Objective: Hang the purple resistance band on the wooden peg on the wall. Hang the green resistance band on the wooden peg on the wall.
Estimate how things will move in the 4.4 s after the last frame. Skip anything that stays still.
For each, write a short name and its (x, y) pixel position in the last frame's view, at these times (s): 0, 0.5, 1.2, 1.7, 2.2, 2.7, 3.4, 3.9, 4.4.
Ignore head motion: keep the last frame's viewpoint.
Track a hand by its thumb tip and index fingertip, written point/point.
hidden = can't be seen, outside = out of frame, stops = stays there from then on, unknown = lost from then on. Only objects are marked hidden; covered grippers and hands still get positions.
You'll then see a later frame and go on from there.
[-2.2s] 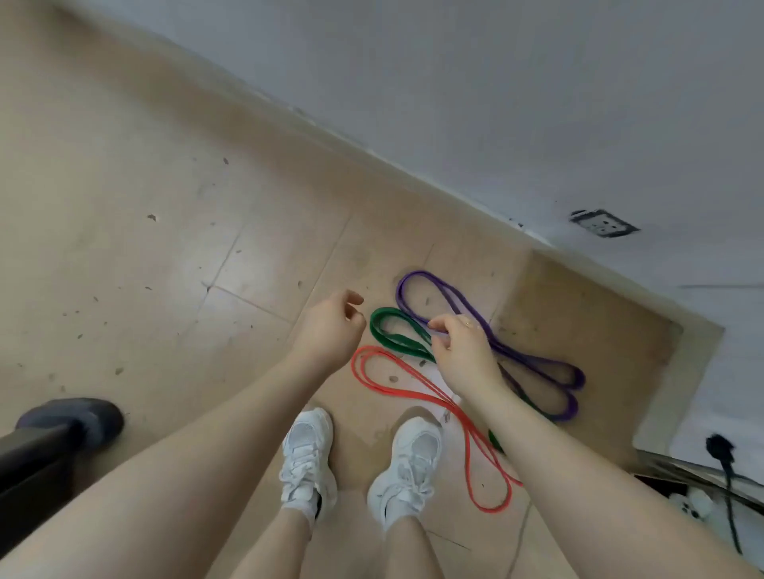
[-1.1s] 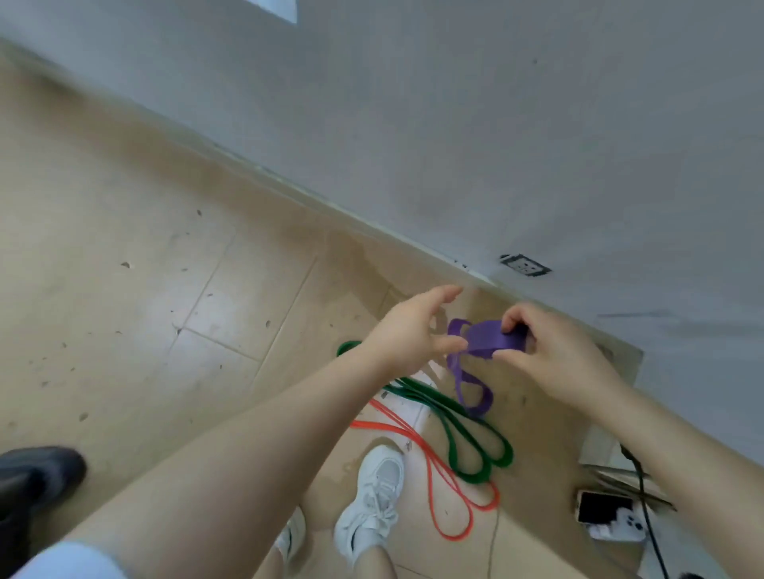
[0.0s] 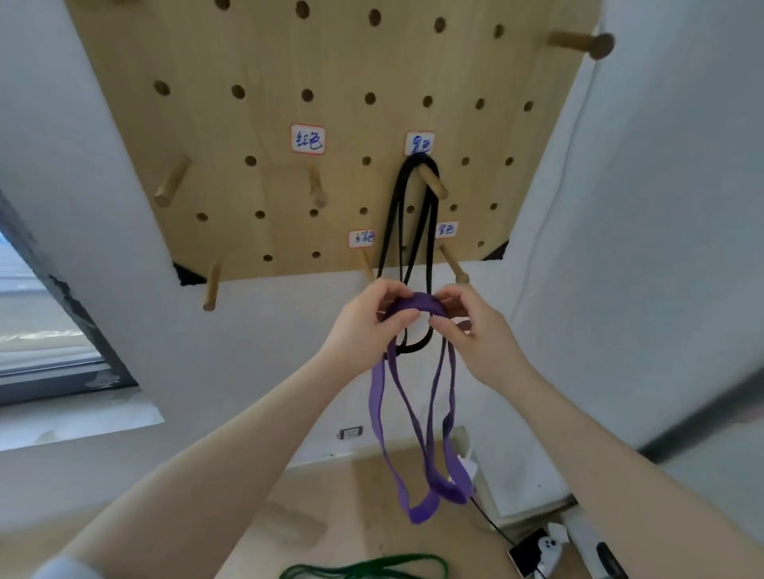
purple resistance band: (418, 418) (459, 329) (441, 326) (436, 322) (437, 305) stops
green resistance band: (370, 566) (370, 566) (370, 566) (370, 566) (370, 566) (370, 566) (349, 571) (326, 534) (265, 452)
left hand: (416, 309)/(416, 293) (470, 253)/(466, 245) (441, 260)/(436, 250) (435, 258)/(434, 257) (330, 411)/(336, 406) (228, 570)/(229, 559) outside (310, 529)/(297, 511) (276, 431)/(269, 413)
right hand: (426, 315)/(429, 296) (478, 249)/(473, 242) (455, 249)/(454, 243) (452, 250)/(451, 253) (387, 384)/(377, 389) (295, 535)/(291, 536) (299, 572)/(298, 565) (308, 529)/(305, 508) (284, 428)/(286, 404)

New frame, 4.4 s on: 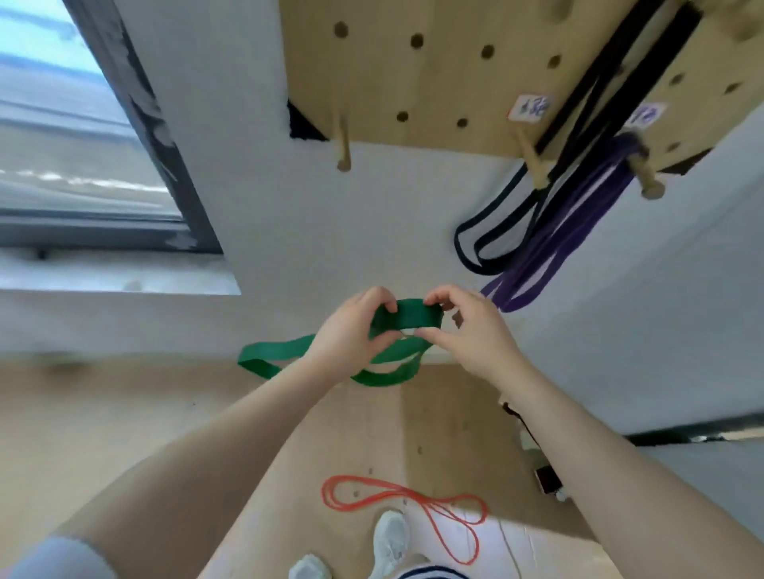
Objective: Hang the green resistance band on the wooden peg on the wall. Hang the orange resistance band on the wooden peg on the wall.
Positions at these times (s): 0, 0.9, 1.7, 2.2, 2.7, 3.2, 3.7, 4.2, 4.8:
green resistance band: (376, 349) (500, 235) (455, 230) (460, 244) stops
orange resistance band: (412, 498) (412, 498) (412, 498) (412, 498) (412, 498) (399, 490) (363, 473) (368, 414) (409, 328)
left hand: (398, 331)/(392, 309) (532, 123)/(527, 115) (474, 184)/(466, 168) (410, 315)/(408, 304) (332, 463)/(332, 455) (321, 495)/(316, 488) (350, 473)/(348, 461) (360, 418)/(358, 407) (431, 185)/(441, 170)
right hand: (413, 330)/(419, 303) (547, 130)/(542, 125) (475, 209)/(473, 217) (468, 286)/(469, 288) (369, 471)/(368, 476) (346, 481)/(345, 465) (345, 470)/(348, 463) (384, 410)/(380, 399) (440, 192)/(447, 188)

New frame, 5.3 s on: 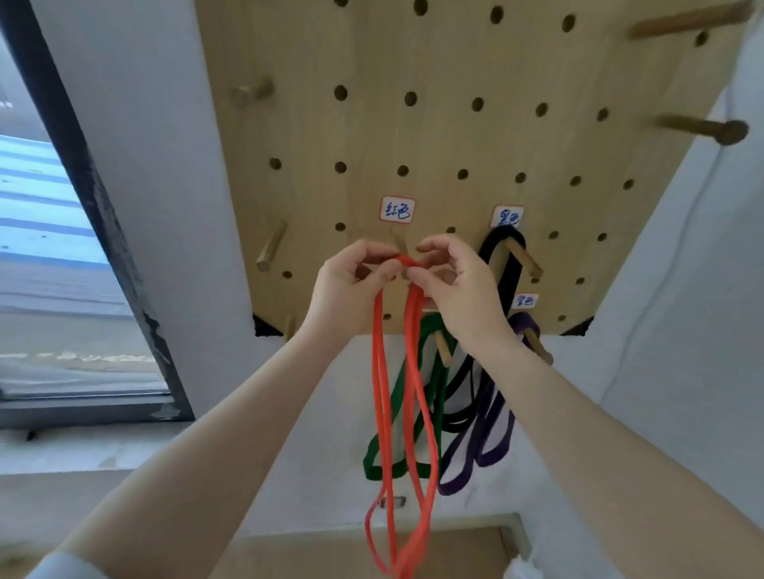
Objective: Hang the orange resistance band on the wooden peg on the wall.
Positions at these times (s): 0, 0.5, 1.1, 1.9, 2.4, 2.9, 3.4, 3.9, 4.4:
orange resistance band: (400, 412) (385, 336) stops
left hand: (396, 260)/(404, 254) (395, 227)/(405, 218) (382, 233)/(387, 229) (345, 337)/(345, 293) (302, 500)/(294, 401) (371, 521)/(375, 442) (426, 430)/(426, 396) (411, 418)/(426, 386) (409, 434)/(411, 396)
right hand: (405, 265)/(411, 252) (405, 232)/(403, 227) (410, 236)/(409, 232) (409, 336)/(409, 330) (439, 474)/(478, 392) (484, 522)/(504, 452) (449, 419)/(451, 391) (430, 423)/(418, 393) (443, 408)/(444, 385)

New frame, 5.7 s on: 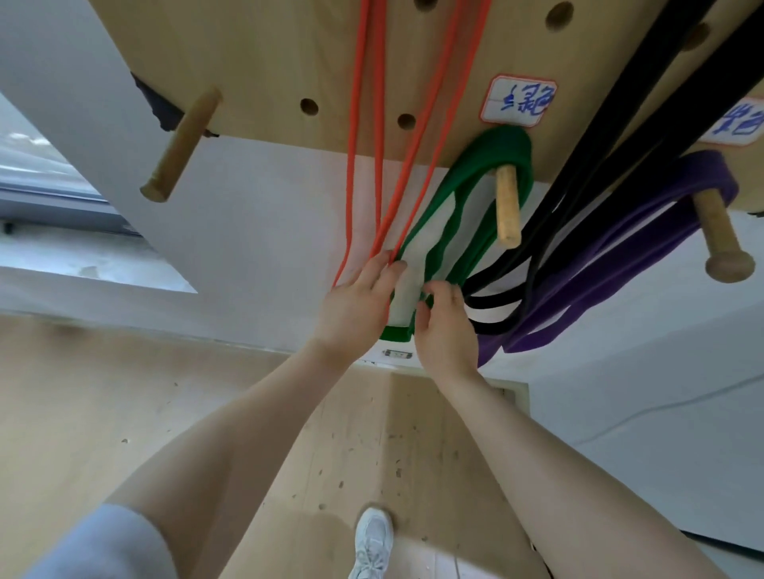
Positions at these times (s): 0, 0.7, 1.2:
left hand: (376, 310)/(396, 275) (368, 289)/(373, 251) (376, 302)/(396, 275)
right hand: (425, 303)/(423, 285) (421, 313)/(426, 275) (410, 315)/(407, 274)

